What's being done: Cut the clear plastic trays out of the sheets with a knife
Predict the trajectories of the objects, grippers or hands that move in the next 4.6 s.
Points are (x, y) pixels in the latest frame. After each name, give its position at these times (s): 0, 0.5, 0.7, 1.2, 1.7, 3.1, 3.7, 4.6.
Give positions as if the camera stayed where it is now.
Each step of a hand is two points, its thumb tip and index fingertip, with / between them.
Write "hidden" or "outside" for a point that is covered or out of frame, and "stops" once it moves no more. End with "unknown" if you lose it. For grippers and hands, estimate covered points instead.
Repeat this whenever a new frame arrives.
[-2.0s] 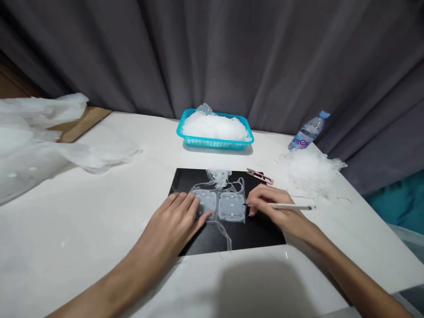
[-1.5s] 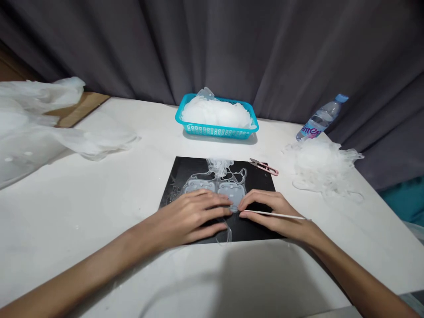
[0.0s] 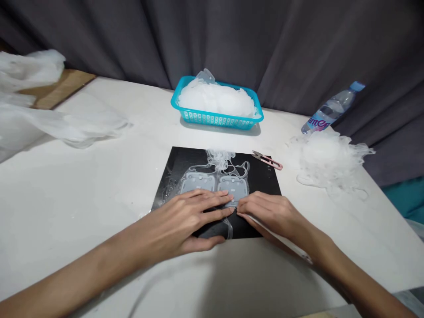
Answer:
white craft knife: (277, 237) (285, 230) (254, 225) (248, 212) (268, 220) (279, 200) (294, 203) (300, 207)
stringy clear plastic sheet remnant: (221, 162) (221, 162) (221, 162) (219, 158) (221, 157) (236, 220) (237, 224) (228, 219)
clear plastic tray: (233, 189) (233, 189) (233, 191) (228, 183) (225, 181) (230, 191) (231, 194) (232, 191)
clear plastic tray: (197, 185) (197, 185) (198, 191) (198, 208) (206, 210) hidden hidden hidden
left hand: (222, 241)/(239, 212) (222, 220)/(236, 206) (228, 192)/(229, 178) (236, 184)/(222, 183) (229, 182)/(211, 181) (240, 190)/(231, 184) (241, 197)/(232, 187) (230, 188)/(213, 164)
right hand: (245, 216)/(241, 221) (257, 197)/(252, 203) (246, 199)/(246, 192) (240, 198)/(241, 194) (236, 203)/(235, 194) (248, 192)/(255, 190) (257, 188)/(257, 194) (257, 188)/(253, 195)

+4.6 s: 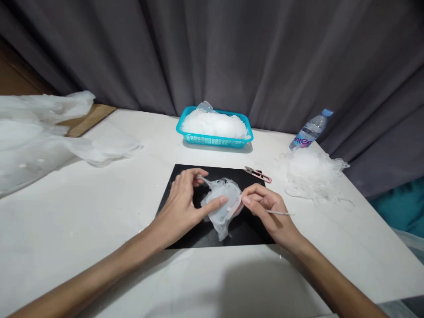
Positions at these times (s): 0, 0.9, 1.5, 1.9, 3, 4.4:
white craft knife: (277, 213) (261, 217) (244, 210) (240, 222) (247, 214) (255, 209)
stringy clear plastic sheet remnant: (221, 226) (224, 206) (223, 215) (219, 195) (222, 201) (229, 196)
clear plastic tray: (223, 201) (212, 186) (214, 206) (216, 216) (204, 205) (205, 210)
clear plastic tray: hidden (204, 218) (205, 232) (207, 230) (213, 224) (236, 210)
left hand: (223, 199)/(210, 179) (199, 176)/(195, 184) (211, 197)/(207, 193) (223, 201)/(222, 210) (218, 197)/(209, 196) (222, 214)/(218, 208)
right hand: (243, 197)/(241, 204) (243, 203)/(248, 198) (226, 196)/(219, 194) (227, 201)/(223, 203) (221, 212)/(231, 205) (243, 198)/(242, 197)

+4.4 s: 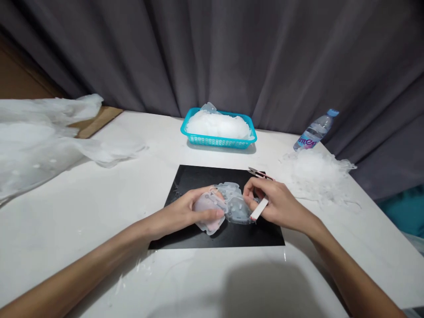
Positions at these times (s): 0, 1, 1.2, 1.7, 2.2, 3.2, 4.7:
white craft knife: (259, 209) (242, 234) (241, 221) (256, 199) (254, 210) (254, 233) (249, 198)
clear plastic tray: (210, 210) (213, 211) (212, 217) (215, 222) (217, 208) (215, 198) hidden
clear plastic tray: (240, 210) hidden hidden (247, 202) (239, 200) (236, 208) (233, 209)
left hand: (226, 214)/(222, 208) (230, 215)/(222, 211) (231, 228)/(224, 220) (230, 222)/(223, 225) (225, 209)/(231, 207) (218, 202)/(222, 202) (231, 210)/(231, 195)
right hand: (247, 198)/(246, 197) (233, 214)/(223, 198) (242, 198)/(233, 186) (248, 184)/(246, 174) (249, 188)/(239, 187) (243, 223)/(248, 228) (242, 192)/(239, 189)

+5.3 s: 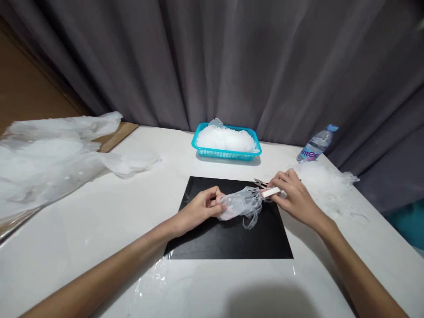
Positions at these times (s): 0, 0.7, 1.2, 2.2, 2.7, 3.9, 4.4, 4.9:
white craft knife: (270, 192) (244, 229) (268, 221) (247, 235) (245, 243) (243, 248) (257, 240) (255, 217)
stringy clear plastic sheet remnant: (250, 203) (241, 198) (238, 202) (240, 201) (240, 201) (242, 196) (237, 193) (237, 196)
clear plastic tray: (230, 207) (213, 213) (218, 213) (213, 213) (213, 213) (220, 209) (219, 212) (222, 216)
left hand: (231, 206)/(217, 203) (206, 218)/(215, 207) (213, 224)/(225, 222) (202, 277)/(222, 234) (202, 276)/(223, 234) (225, 208)/(220, 210) (232, 217)/(227, 209) (231, 222)/(230, 213)
right hand: (266, 191)/(265, 192) (237, 220)/(234, 211) (254, 202)/(243, 202) (223, 235)/(219, 236) (221, 237)/(215, 238) (224, 234)/(236, 229) (238, 218)/(236, 223) (250, 211)/(251, 213)

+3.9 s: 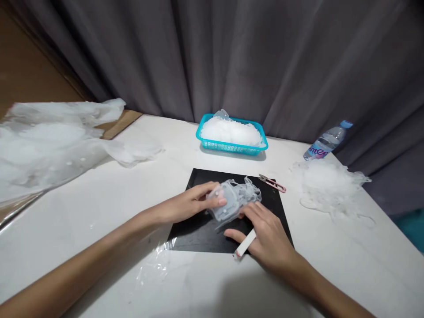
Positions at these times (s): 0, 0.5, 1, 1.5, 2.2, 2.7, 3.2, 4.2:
white craft knife: (246, 243) (261, 237) (259, 213) (267, 223) (261, 231) (270, 204) (264, 219) (272, 204)
clear plastic tray: (223, 202) (223, 206) (226, 210) (226, 200) (234, 199) (228, 201) (221, 200) (231, 220)
left hand: (229, 202)/(224, 204) (236, 212)/(231, 203) (236, 217)/(234, 208) (240, 223)/(230, 193) (232, 213)/(239, 210) (221, 196)/(221, 205) (236, 203)/(225, 194) (243, 235)/(237, 219)
right hand: (227, 228)/(238, 224) (241, 213)/(239, 217) (254, 206)/(255, 209) (241, 213)/(245, 214) (243, 208)/(240, 206) (261, 192)/(264, 200) (258, 198)/(264, 183) (269, 190)/(268, 193)

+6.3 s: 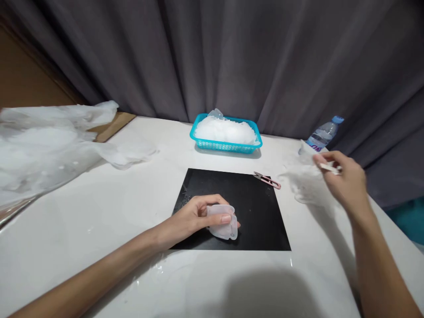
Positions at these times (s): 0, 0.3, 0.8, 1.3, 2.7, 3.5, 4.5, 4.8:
white craft knife: (329, 168) (338, 171) (323, 168) (244, 221) (255, 232) hidden (253, 199) (250, 204)
stringy clear plastic sheet remnant: (309, 161) (314, 170) hidden hidden hidden hidden hidden hidden
clear plastic tray: (223, 223) (220, 218) (216, 121) hidden hidden hidden hidden hidden
clear plastic tray: (222, 221) (220, 216) (218, 119) hidden hidden hidden hidden hidden
clear plastic sheet of molded trays: hidden hidden hidden hidden (183, 183) (224, 209) (221, 215) (222, 211)
left hand: (234, 215)/(231, 216) (231, 203)/(230, 208) (234, 114)/(226, 105) (115, 128)/(103, 136) (174, 139)/(174, 154) (217, 179)/(213, 182) (213, 173)/(205, 180) (224, 186)/(214, 180)
right hand: (312, 158)/(312, 160) (332, 162)/(345, 159) (319, 156)/(319, 153) (238, 202)/(237, 208) (236, 213)/(236, 202) (251, 188)/(250, 190) (241, 193)/(243, 180) (243, 195)/(243, 189)

